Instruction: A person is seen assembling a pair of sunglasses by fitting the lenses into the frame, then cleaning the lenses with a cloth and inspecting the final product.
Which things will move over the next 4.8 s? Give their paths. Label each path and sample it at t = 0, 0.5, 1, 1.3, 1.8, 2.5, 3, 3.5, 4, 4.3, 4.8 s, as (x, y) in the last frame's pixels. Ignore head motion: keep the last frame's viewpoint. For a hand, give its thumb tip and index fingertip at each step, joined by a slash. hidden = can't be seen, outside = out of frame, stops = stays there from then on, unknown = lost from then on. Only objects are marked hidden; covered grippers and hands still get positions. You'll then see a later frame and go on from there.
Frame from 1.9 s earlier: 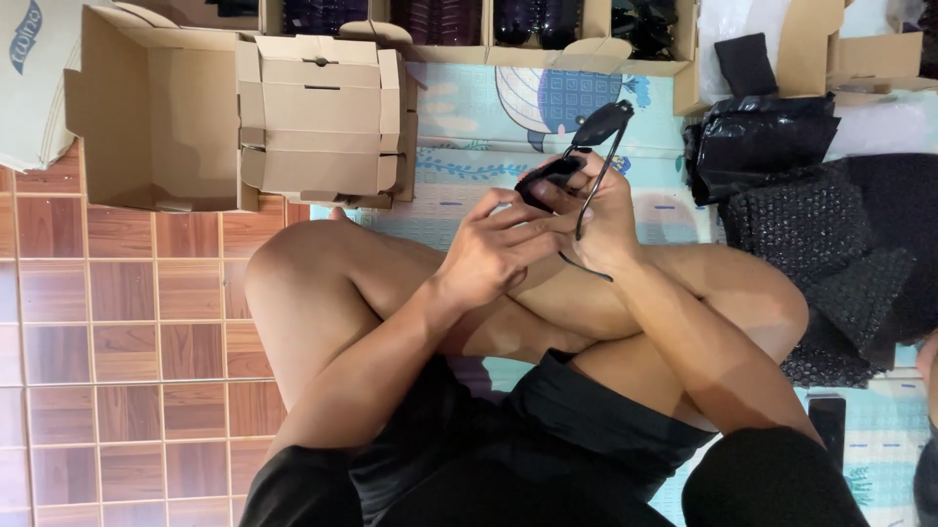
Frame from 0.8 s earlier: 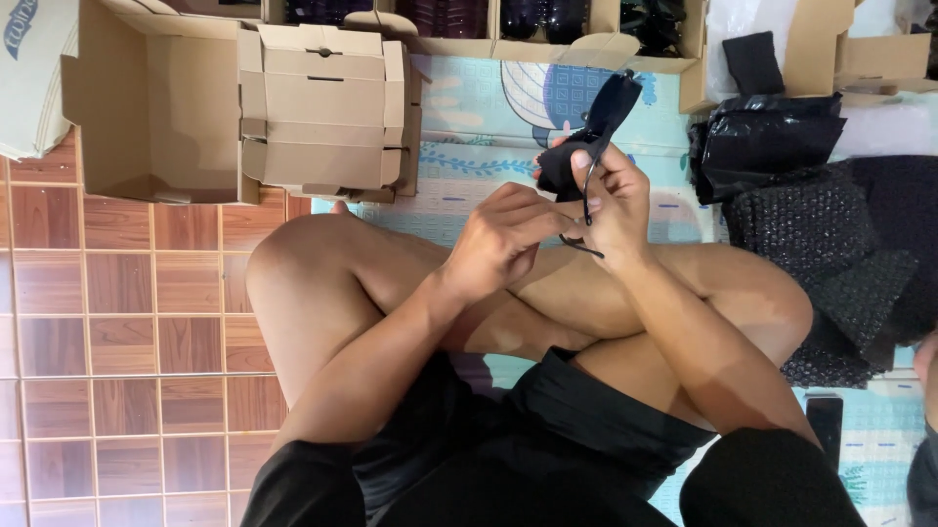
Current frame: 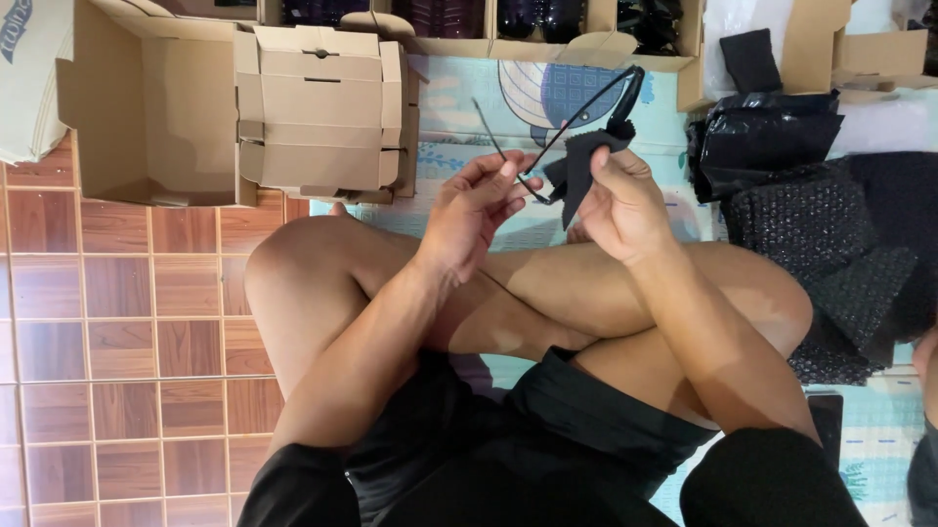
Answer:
black sunglasses: (604, 129) (547, 142) (530, 139) (520, 145) (539, 147) (526, 154) (514, 204) (512, 207) (508, 212) (511, 221) (543, 182)
black cleaning cloth: (577, 170) (552, 188) (543, 185) (537, 201) (532, 210) (605, 152) (536, 143) (540, 130) (533, 141) (536, 159) (572, 159)
left hand: (511, 163)/(517, 157) (518, 180)/(529, 174) (525, 178)/(534, 172) (521, 172)/(530, 172) (525, 173)/(533, 176) (514, 178)/(523, 174) (526, 186)/(529, 186) (530, 187)/(531, 187) (525, 183)/(528, 190) (533, 196)/(537, 201) (499, 153)/(546, 176)
right hand: (608, 158)/(596, 150) (553, 170)/(555, 180) (544, 178)/(540, 168) (537, 176)/(556, 170) (527, 201)/(547, 190) (628, 132)/(628, 126) (538, 191)/(523, 155) (554, 176)/(538, 128) (564, 178)/(527, 146) (555, 195)/(525, 162) (595, 140)/(576, 148)

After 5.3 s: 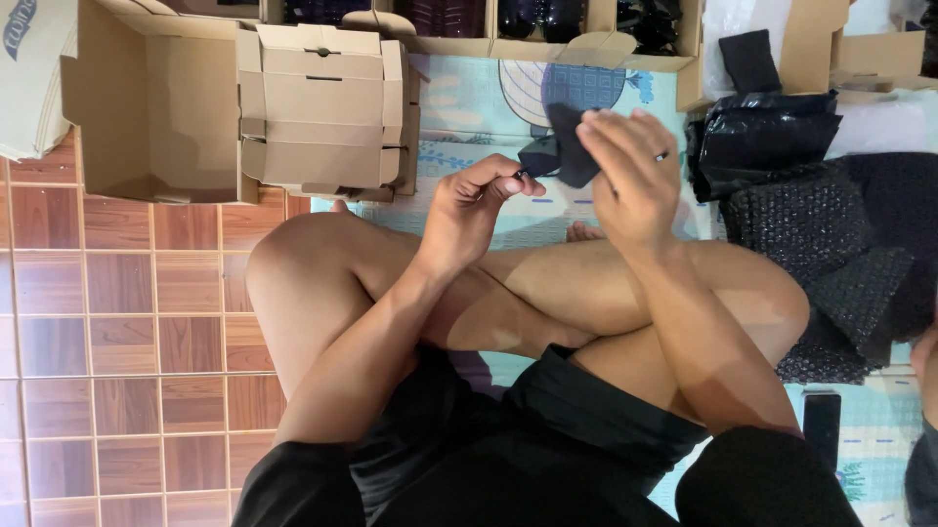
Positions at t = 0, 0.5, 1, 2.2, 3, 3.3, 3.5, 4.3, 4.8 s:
black sunglasses: (547, 154) (510, 202) (559, 136) (541, 118) (506, 156) (560, 129) (551, 151) (550, 159) (538, 156)
black cleaning cloth: (573, 146) (515, 171) (543, 167) (642, 98) stops
left hand: (523, 175)/(533, 188) (513, 174)/(526, 195) (531, 196)/(535, 212) (532, 197)/(538, 201) (502, 158)/(511, 151) (492, 179)/(494, 174) (502, 186)/(491, 184) (491, 157)/(511, 141) (435, 133)/(493, 136)
right hand: (613, 141)/(581, 123) (538, 212)/(522, 160) (557, 162)/(546, 162) (615, 135)/(607, 133) (507, 187)/(517, 182) (563, 147)/(568, 152) (559, 154)/(565, 157) (601, 151)/(602, 137) (596, 165)/(590, 155)

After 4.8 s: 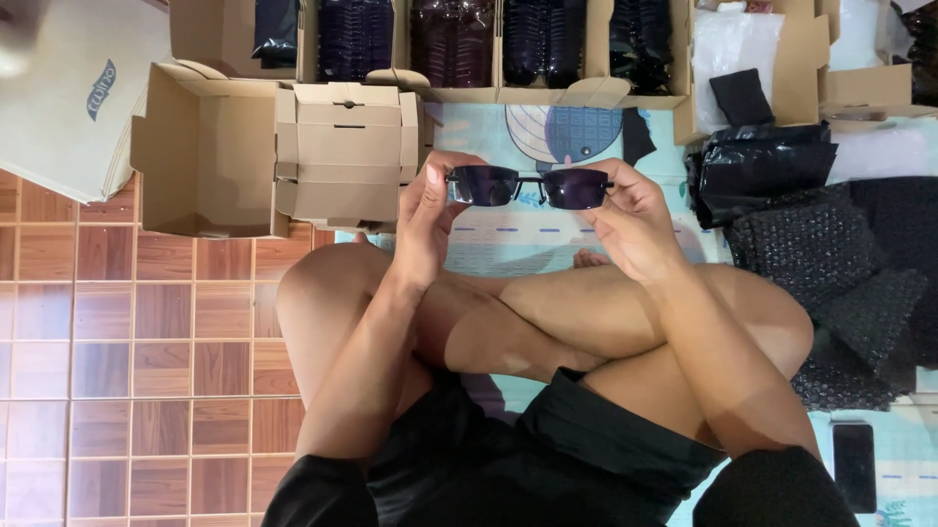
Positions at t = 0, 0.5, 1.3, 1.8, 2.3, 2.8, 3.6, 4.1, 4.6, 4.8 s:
black sunglasses: (529, 186) (544, 179) (545, 180) (537, 188) (531, 194) (528, 199) (523, 133) (539, 233) (517, 211) (515, 171)
left hand: (435, 167)/(488, 169) (446, 168)/(488, 176) (452, 177)/(480, 188) (440, 175)/(480, 192) (431, 169)/(477, 188) (430, 176)/(479, 188) (463, 166)/(467, 164) (521, 215)/(538, 206) (483, 193)/(493, 196) (476, 186)/(487, 190)
right hand: (586, 194)/(580, 186) (591, 187)/(584, 181) (585, 192)/(581, 186) (581, 203)/(578, 196) (579, 210)/(579, 202) (577, 209)/(575, 204) (588, 181)/(595, 159) (544, 231)/(553, 225) (603, 198)/(586, 191) (582, 199)/(587, 168)

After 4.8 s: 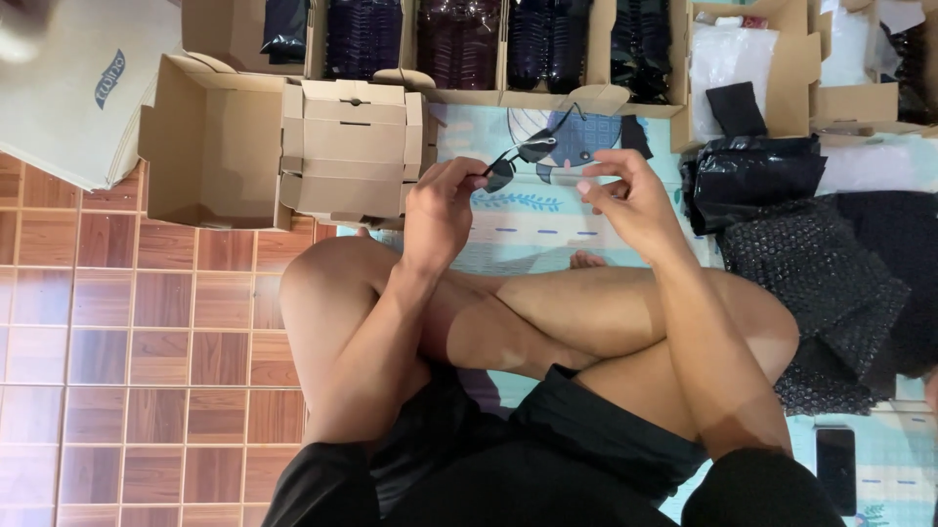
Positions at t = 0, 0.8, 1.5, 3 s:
black sunglasses: (519, 160) (538, 161) (542, 177) (536, 180)
left hand: (480, 174)/(491, 178) (460, 168)/(490, 171) (450, 182)/(482, 185) (474, 172)/(477, 165)
right hand: (582, 191)/(587, 161) (606, 167)/(600, 160) (628, 192)/(620, 189) (609, 171)/(595, 163)

